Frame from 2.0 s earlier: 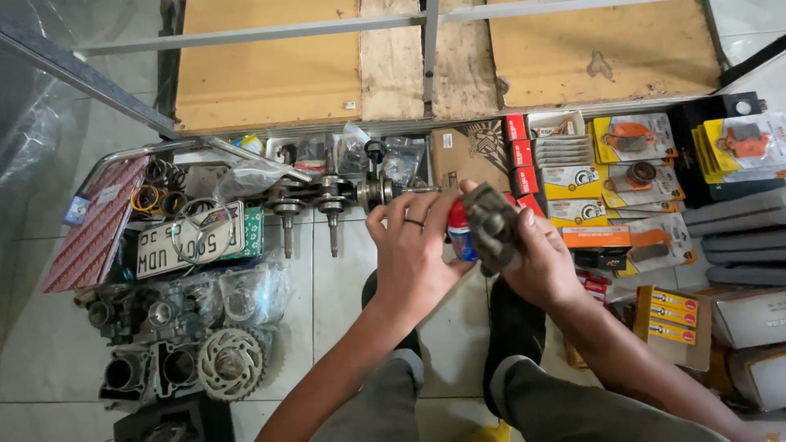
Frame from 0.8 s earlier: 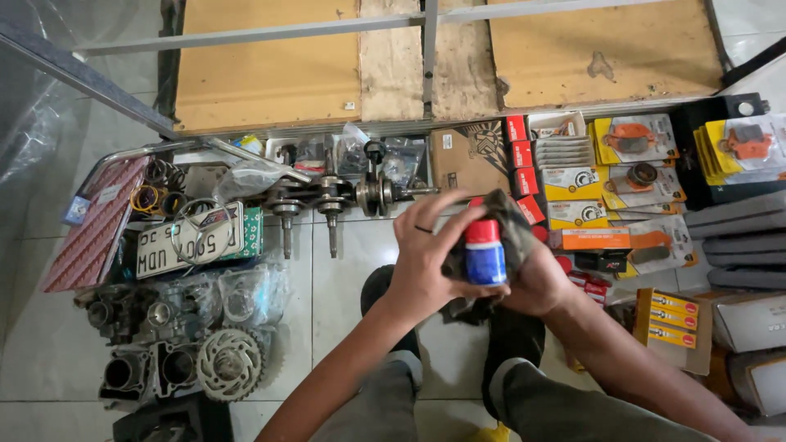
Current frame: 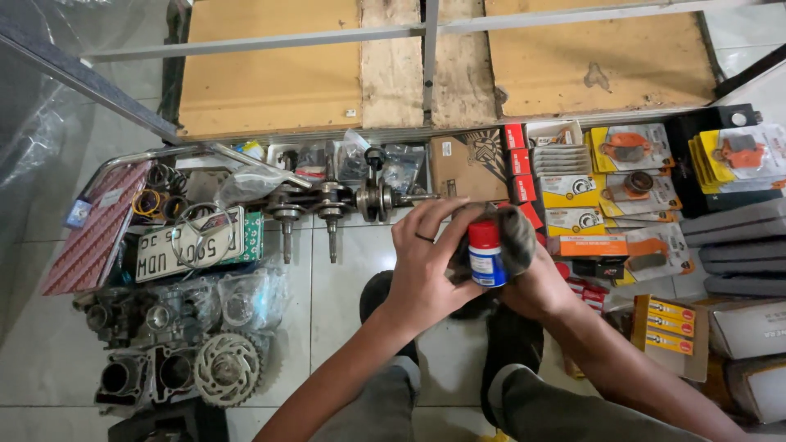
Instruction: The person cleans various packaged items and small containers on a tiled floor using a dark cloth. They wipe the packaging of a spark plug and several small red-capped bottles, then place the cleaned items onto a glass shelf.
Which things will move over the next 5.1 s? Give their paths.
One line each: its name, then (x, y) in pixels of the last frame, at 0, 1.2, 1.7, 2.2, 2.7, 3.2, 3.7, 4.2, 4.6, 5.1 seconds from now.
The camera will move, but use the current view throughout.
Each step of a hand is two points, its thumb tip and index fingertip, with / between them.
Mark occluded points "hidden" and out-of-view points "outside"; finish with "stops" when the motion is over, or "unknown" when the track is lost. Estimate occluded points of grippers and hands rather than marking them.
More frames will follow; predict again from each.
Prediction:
dark cloth: (513, 239) (481, 231) (469, 231) (475, 226) (483, 233) (489, 230) (496, 229) (480, 244) (506, 213) (542, 215)
small red-capped bottle: (486, 254) (457, 282) (479, 285) (468, 269) (477, 275) (482, 277) (487, 270) (496, 253) (503, 239) (511, 222)
left hand: (503, 275)/(484, 207) (481, 271)/(470, 259) (504, 315)/(484, 267) (490, 271)/(483, 245) (494, 276)/(488, 249) (494, 270)/(495, 253) (499, 280)/(494, 249) (472, 241)/(483, 231) (474, 223)/(506, 233) (521, 235)/(506, 199)
right hand: (496, 215)/(484, 238) (478, 238)/(466, 230) (457, 256)/(460, 235) (479, 226)/(478, 247) (481, 228)/(477, 244) (486, 220)/(477, 225) (498, 230)/(492, 234) (479, 255)/(481, 231) (520, 213)/(518, 181) (535, 228)/(558, 194)

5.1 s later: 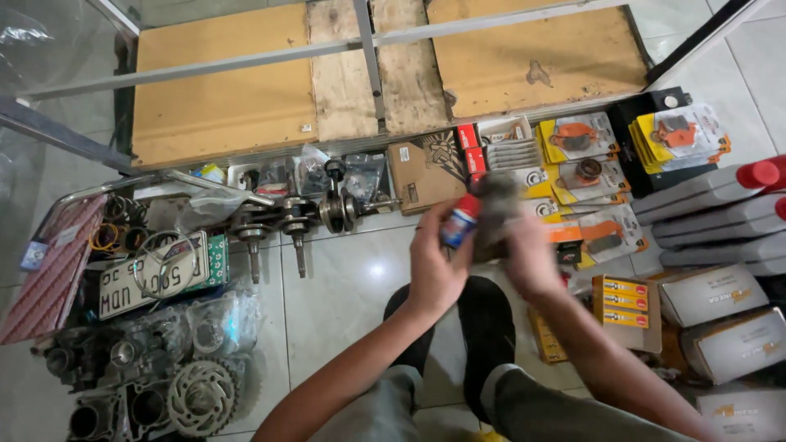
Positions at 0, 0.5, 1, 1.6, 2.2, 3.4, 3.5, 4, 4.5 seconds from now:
dark cloth: (496, 211) (500, 237) (516, 229) (501, 239) (475, 201) (499, 194) (495, 192) (522, 188) (491, 187)
small red-capped bottle: (461, 221) (493, 232) (423, 230) (425, 225) (428, 217) stops
small red-capped bottle: (440, 216) (440, 216) (440, 216) (444, 222) (460, 199) hidden hidden (450, 214) (476, 233)
left hand: (476, 232)/(458, 199) (496, 251)/(491, 216) (431, 242)/(421, 220) (442, 228)/(441, 212) (462, 205)/(470, 180) (488, 227)/(502, 206) (485, 226)/(501, 201) (437, 200)/(452, 181) (486, 224)/(481, 199)
right hand: (492, 224)/(508, 189) (514, 202)/(502, 220) (536, 184)/(524, 196) (517, 199)/(503, 209) (476, 212)/(473, 170) (511, 196)/(486, 193) (510, 196)/(484, 207) (552, 160)/(531, 163) (495, 196)/(479, 187)

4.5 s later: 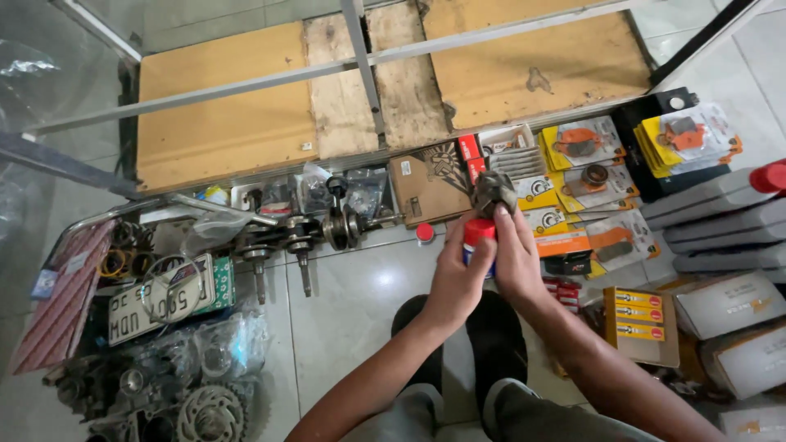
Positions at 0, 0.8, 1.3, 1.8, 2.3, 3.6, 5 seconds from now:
dark cloth: (494, 196) (490, 215) (486, 220) (516, 213) (493, 236) (567, 210) (488, 206)
small red-capped bottle: (479, 243) (466, 233) (511, 278) (499, 266) (475, 238) (420, 234) (420, 232)
left hand: (489, 234)/(483, 208) (439, 213)/(467, 213) (520, 285)/(500, 264) (526, 276)/(514, 256) (506, 244)/(483, 211) (424, 244)/(411, 219) (467, 223)/(469, 207)
right hand: (498, 205)/(483, 196) (510, 194)/(494, 195) (497, 228)/(478, 218) (512, 230)/(495, 198) (493, 226)/(479, 228) (614, 173)/(582, 170) (489, 215)/(474, 193)

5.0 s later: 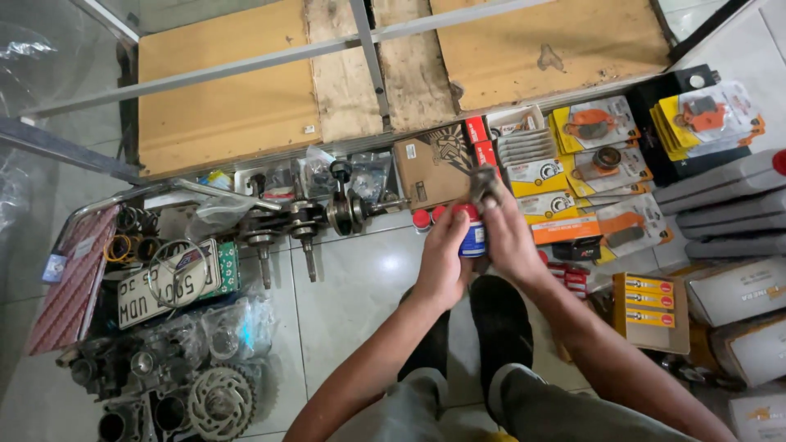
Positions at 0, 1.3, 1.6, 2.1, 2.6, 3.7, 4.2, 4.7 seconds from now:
dark cloth: (484, 194) (466, 226) (478, 217) (483, 221) (474, 221) (453, 247) (468, 307) (473, 292)
small red-capped bottle: (469, 231) hidden (428, 212) (444, 231) (448, 218) (460, 289) (396, 240) (402, 232)
left hand: (463, 212)/(465, 195) (433, 214)/(443, 209) (431, 207)/(431, 196) (427, 212)/(444, 206) (450, 213)/(443, 195) (478, 292)/(467, 267) (414, 245)/(395, 225) (415, 234)/(404, 219)
right hand: (485, 203)/(470, 181) (480, 205)/(474, 192) (493, 212)/(478, 207) (489, 209)/(484, 206) (474, 203)/(469, 205) (455, 245)/(455, 255) (458, 287)/(452, 276) (463, 256)/(462, 245)

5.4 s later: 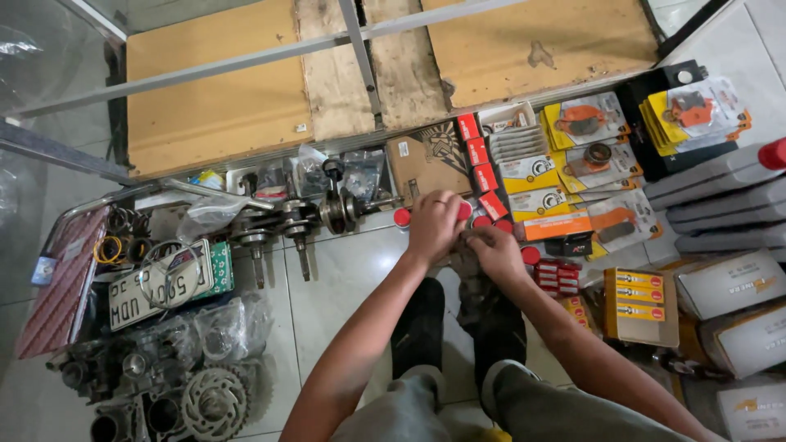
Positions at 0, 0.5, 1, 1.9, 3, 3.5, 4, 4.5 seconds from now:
dark cloth: (474, 282) (480, 203) (482, 194) (486, 194) (486, 206) (459, 225) (457, 232) (482, 212)
small red-capped bottle: (462, 211) (443, 201) (472, 222) (452, 209) (478, 247) (471, 241) (465, 235) (459, 229)
left hand: (463, 222)/(458, 204) (461, 213)/(446, 176) (487, 246)/(463, 195) (453, 227)/(437, 186) (483, 261)/(474, 218) (477, 255)/(468, 221) (471, 246)/(453, 206) (464, 241)/(445, 203)
right hand: (470, 242)/(470, 235) (484, 202)/(481, 184) (503, 194)/(491, 186) (492, 193)/(495, 164) (491, 202)/(480, 195) (466, 223)/(465, 191) (470, 224)/(463, 190) (492, 199)/(472, 196)

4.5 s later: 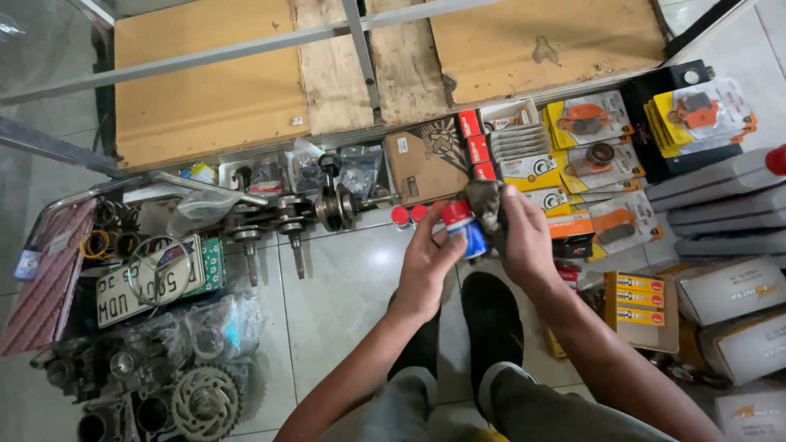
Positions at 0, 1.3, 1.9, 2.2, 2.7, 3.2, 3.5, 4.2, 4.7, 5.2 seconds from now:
dark cloth: (488, 211) (466, 231) (450, 246) (450, 248) (471, 264) (457, 284) (452, 288) (454, 308) (453, 299) (482, 244)
small red-capped bottle: (464, 230) (447, 246) (432, 251) (428, 253) (422, 255) (407, 239) stops
small red-capped bottle: hidden (483, 227) (483, 227) (483, 227) (483, 227) (483, 227) (483, 227) (482, 229) (460, 223) (452, 232)
left hand: (469, 241)/(449, 201) (492, 244)/(468, 229) (482, 263)/(464, 240) (485, 275)/(472, 257) (440, 258)/(427, 242) (423, 248)/(396, 226) (419, 248)/(389, 218) (477, 234)/(485, 229) (464, 231)/(459, 207) (442, 211)/(445, 190)
right hand: (498, 198)/(477, 195) (472, 222)/(459, 242) (436, 250)/(431, 231) (453, 244)/(447, 246) (491, 251)/(484, 255) (464, 266)/(461, 273) (459, 272)/(453, 280) (449, 296)/(445, 299) (458, 280)/(456, 283) (466, 244)/(472, 213)

